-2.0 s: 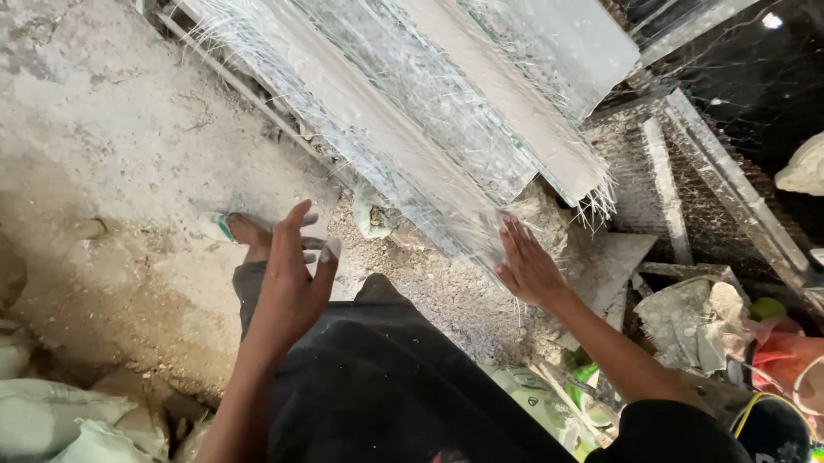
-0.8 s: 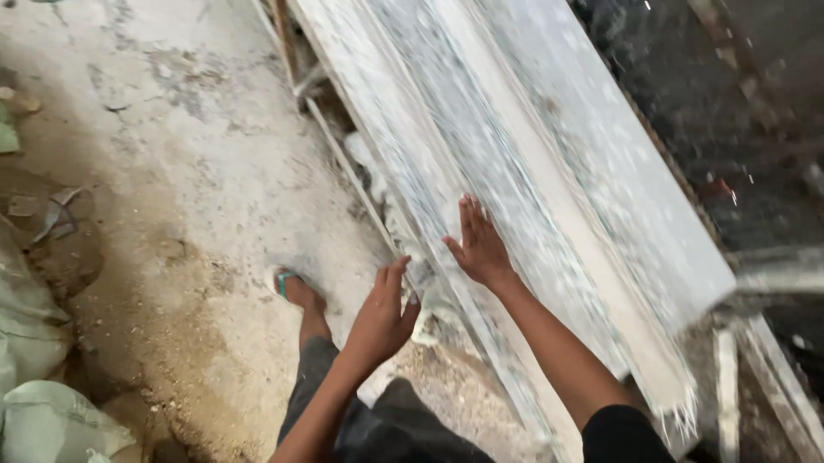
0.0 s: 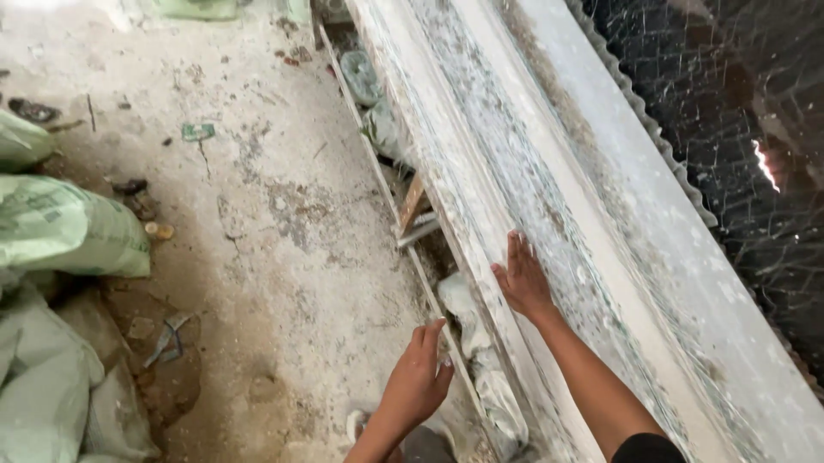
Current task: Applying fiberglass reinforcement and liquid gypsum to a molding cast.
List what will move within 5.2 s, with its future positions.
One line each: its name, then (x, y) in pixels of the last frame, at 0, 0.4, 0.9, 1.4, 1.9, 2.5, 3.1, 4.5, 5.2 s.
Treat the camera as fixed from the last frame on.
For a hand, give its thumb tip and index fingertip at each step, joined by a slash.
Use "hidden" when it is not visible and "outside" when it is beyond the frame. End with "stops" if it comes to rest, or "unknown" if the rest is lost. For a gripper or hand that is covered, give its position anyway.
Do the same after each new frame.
left hand: (448, 367)/(441, 320) (407, 247)/(402, 210) (388, 130)/(385, 103) (347, 44)/(349, 23) outside outside outside outside/(386, 7) (384, 62)/(397, 80)
right hand: (493, 266)/(514, 233) (435, 174)/(451, 140) (396, 89)/(409, 60) (371, 26)/(384, 4) outside outside (355, 6)/(369, 2) (389, 50)/(413, 68) (384, 98)/(407, 110)

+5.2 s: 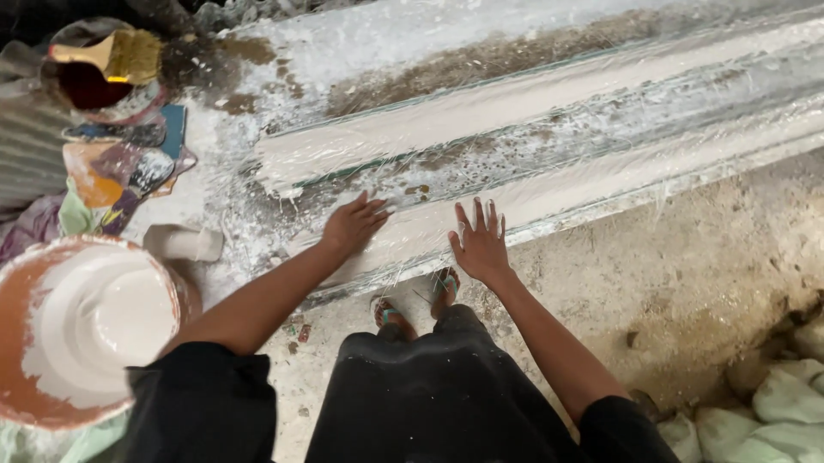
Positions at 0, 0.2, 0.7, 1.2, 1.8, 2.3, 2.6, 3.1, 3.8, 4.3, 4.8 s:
left hand: (365, 235)/(388, 217) (400, 230)/(421, 215) (466, 222)/(484, 206) (566, 198)/(580, 184) (606, 170)/(618, 154) (687, 100)/(696, 84) (776, 53)/(781, 38) outside outside outside outside
right hand: (451, 234)/(460, 203) (458, 238)/(464, 208) (500, 223)/(515, 196) (603, 214)/(613, 190) (651, 187)/(667, 161) (735, 101)/(759, 67) outside outside outside outside outside

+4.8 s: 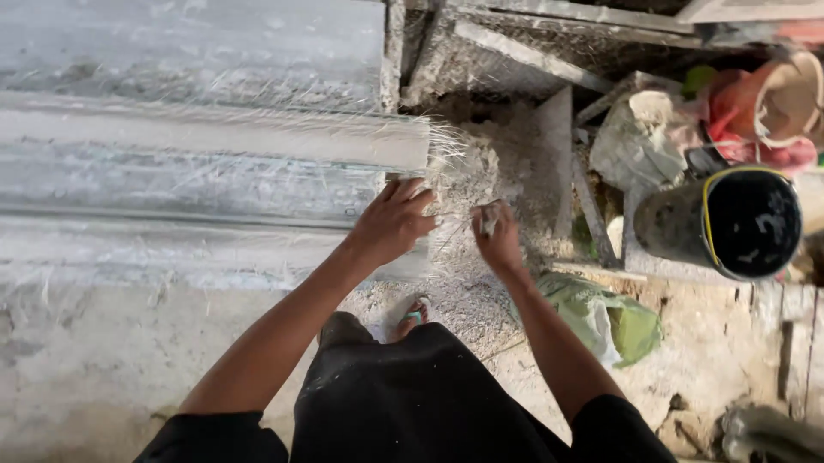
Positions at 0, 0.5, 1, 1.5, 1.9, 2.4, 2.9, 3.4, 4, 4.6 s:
clump of plaster-soaked fiberglass strands: (485, 221) (429, 232) (457, 261) (408, 255) (424, 253) (416, 251) hidden hidden hidden hidden
left hand: (422, 227)/(430, 228) (425, 289)/(419, 263) (432, 267)/(429, 258) (402, 266)/(400, 262) (410, 295)/(400, 280) (396, 313)/(395, 304) (364, 316)/(355, 305) (318, 316)/(312, 310) (277, 329)/(263, 323) (225, 333)/(208, 328)
right hand: (476, 210)/(477, 209) (432, 226)/(435, 230) (453, 265)/(449, 265) (423, 271)/(413, 241) (424, 266)/(428, 235) (406, 265)/(411, 240) (387, 292)/(366, 256) (307, 291)/(277, 264) (259, 314)/(223, 290) (209, 318)/(167, 294)

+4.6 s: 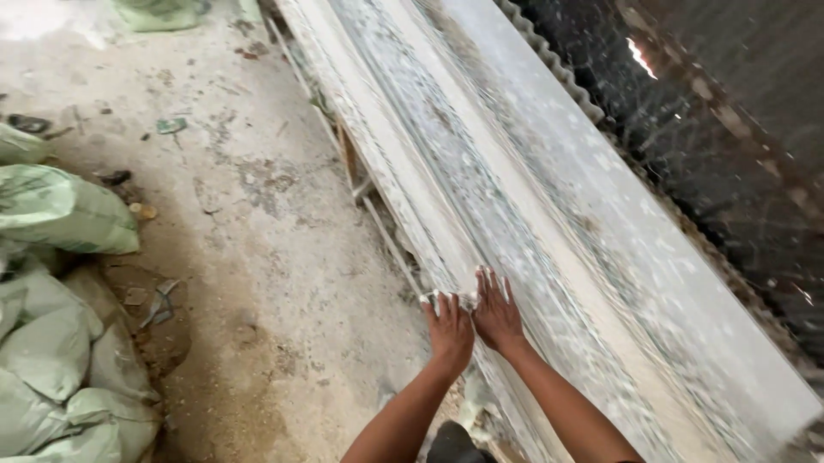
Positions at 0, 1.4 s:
left hand: (464, 322)/(457, 306) (376, 230)/(380, 221)
right hand: (472, 306)/(481, 271) (416, 255)/(421, 217)

